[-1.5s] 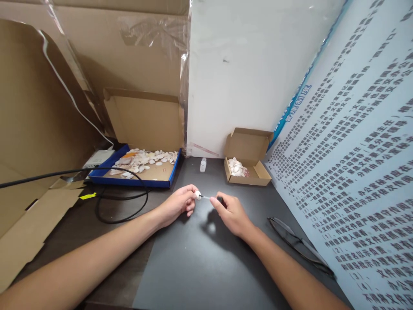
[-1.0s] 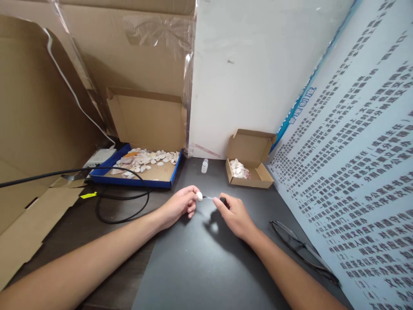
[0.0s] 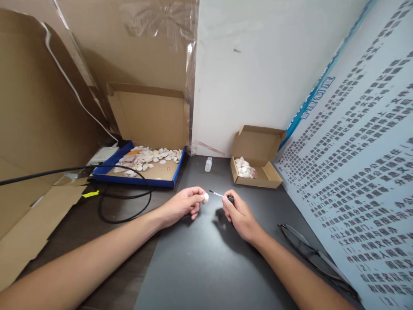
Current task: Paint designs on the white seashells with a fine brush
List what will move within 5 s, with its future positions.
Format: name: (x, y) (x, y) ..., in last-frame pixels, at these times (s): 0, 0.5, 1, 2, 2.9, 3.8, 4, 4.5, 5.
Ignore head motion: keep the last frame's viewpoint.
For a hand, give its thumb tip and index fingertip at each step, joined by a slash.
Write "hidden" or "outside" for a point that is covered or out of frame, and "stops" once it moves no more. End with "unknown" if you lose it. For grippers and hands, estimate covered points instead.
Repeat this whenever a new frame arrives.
right hand: (222, 198)/(223, 205) (223, 198)/(224, 206) (223, 198)/(224, 207) (219, 202)/(223, 207) (218, 203)/(222, 208) (218, 203)/(221, 209) (217, 203)/(221, 210) (225, 198)/(226, 210) (231, 191)/(229, 201)

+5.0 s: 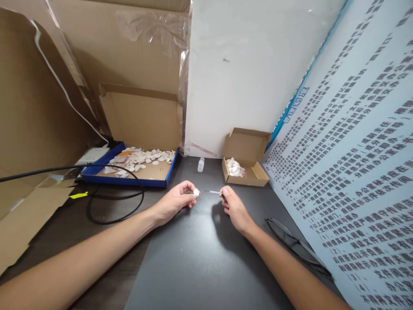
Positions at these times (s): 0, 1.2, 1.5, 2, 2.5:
small white seashell: (196, 192) (197, 200) (197, 200) (200, 184) (200, 179)
fine brush with black cap handle: (219, 192) (216, 191) (214, 192) (213, 185) (212, 178)
left hand: (200, 198)/(195, 192) (199, 203)/(199, 201) (197, 202)/(196, 200) (197, 186)/(198, 185) (198, 179)/(198, 178)
right hand: (222, 189)/(220, 199) (213, 197)/(214, 194) (213, 197)/(213, 193) (212, 188)/(212, 185) (209, 181)/(212, 179)

